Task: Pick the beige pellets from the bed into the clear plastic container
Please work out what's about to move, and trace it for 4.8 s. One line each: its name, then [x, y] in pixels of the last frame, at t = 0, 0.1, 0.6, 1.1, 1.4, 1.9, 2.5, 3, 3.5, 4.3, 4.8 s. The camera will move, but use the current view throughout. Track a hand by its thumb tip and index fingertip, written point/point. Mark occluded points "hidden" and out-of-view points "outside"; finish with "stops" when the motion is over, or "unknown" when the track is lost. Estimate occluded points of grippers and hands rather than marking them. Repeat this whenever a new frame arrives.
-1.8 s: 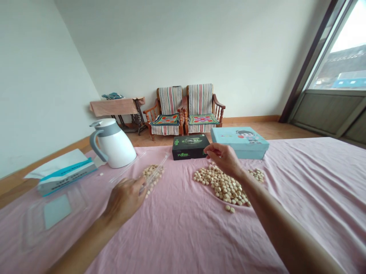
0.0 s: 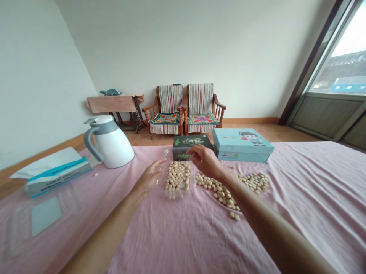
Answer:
left hand: [163, 173]/[168, 160] [163, 174]/[168, 160] [163, 170]/[167, 161] [178, 196]/[180, 195] [178, 196]/[179, 197] [178, 195]/[179, 196] [179, 196]/[178, 197] [178, 195]/[178, 196] [170, 169]/[173, 169] [169, 168]/[172, 168] [161, 174]/[171, 164]
right hand: [195, 157]/[189, 156] [199, 159]/[194, 159] [205, 173]/[201, 174] [201, 168]/[196, 168] [199, 177]/[198, 178] [196, 162]/[190, 159] [198, 180]/[196, 181] [203, 176]/[197, 175] [202, 166]/[198, 165] [199, 180]/[198, 180] [204, 165]/[201, 165]

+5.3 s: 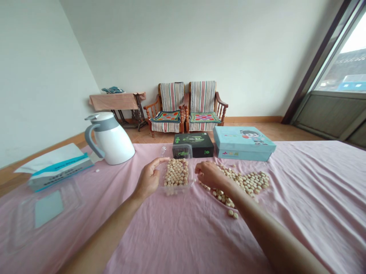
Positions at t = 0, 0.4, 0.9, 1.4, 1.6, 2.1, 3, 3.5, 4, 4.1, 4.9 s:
right hand: [202, 174]/[196, 173] [200, 166]/[198, 166] [205, 163]/[200, 163] [202, 172]/[201, 174] [205, 170]/[201, 169] [199, 156]/[194, 156] [194, 160]/[191, 158] [209, 176]/[204, 175] [203, 169]/[201, 170] [198, 165]/[195, 165] [204, 174]/[199, 175]

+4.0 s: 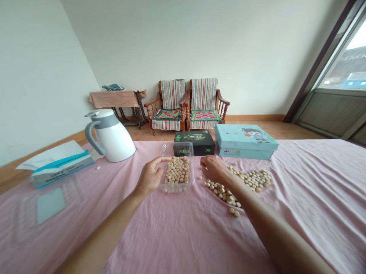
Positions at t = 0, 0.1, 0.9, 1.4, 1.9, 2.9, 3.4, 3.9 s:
right hand: [204, 167]/[202, 168] [199, 163]/[196, 163] [204, 172]/[200, 173] [197, 157]/[193, 156] [207, 172]/[204, 175] [206, 167]/[202, 169] [205, 165]/[202, 166] [189, 158]/[183, 156]

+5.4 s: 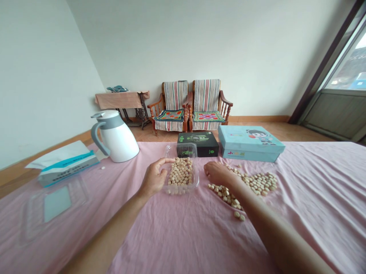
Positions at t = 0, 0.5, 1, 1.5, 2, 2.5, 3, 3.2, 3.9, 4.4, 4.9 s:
right hand: [211, 173]/[207, 174] [200, 159]/[195, 156] [215, 166]/[209, 166] [213, 168]/[209, 169] [202, 153]/[197, 150] [223, 159]/[223, 161] [221, 168]/[216, 167] [220, 164]/[216, 164] [215, 166]/[213, 166] [198, 153]/[195, 149] [214, 169]/[208, 168]

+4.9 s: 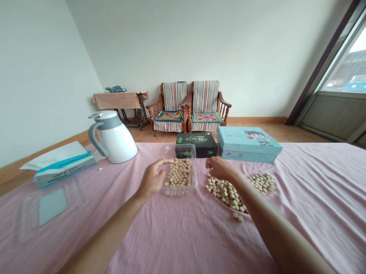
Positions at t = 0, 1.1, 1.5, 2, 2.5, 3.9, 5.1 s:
right hand: [213, 170]/[207, 169] [214, 158]/[209, 157] [220, 166]/[215, 165] [208, 158]/[202, 157] [217, 168]/[212, 169] [196, 163]/[192, 160] [206, 156]/[201, 154]

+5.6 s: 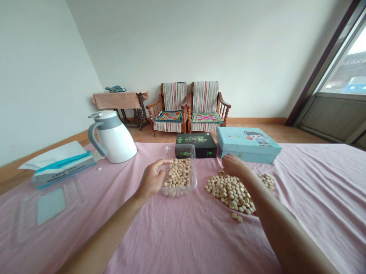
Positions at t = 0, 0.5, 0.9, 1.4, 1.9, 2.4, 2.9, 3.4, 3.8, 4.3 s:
right hand: [228, 169]/[224, 170] [220, 165]/[218, 166] [206, 155]/[202, 155] [218, 168]/[215, 167] [202, 155]/[198, 153] [207, 186]/[205, 189] [206, 168]/[200, 164] [215, 190]/[210, 190] [215, 180]/[210, 179] [214, 177]/[210, 179]

